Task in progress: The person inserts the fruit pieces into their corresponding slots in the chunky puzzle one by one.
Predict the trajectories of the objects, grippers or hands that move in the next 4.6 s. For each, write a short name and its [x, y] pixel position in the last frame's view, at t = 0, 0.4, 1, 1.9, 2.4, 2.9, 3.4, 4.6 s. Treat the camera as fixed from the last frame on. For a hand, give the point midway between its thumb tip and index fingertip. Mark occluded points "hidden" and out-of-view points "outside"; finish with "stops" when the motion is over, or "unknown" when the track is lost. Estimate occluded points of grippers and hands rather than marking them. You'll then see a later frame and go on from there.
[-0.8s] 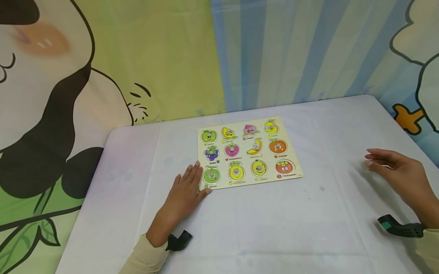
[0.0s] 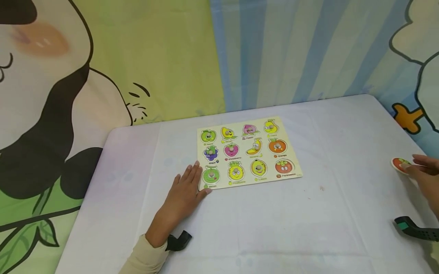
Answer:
red-orange persimmon puzzle piece: [401, 165] [401, 165] [398, 164] [381, 154] [355, 150] [329, 155] [306, 157] hidden
right hand: [413, 160] [410, 162] [411, 163] [391, 154] [358, 149] [332, 154] [308, 157] unknown

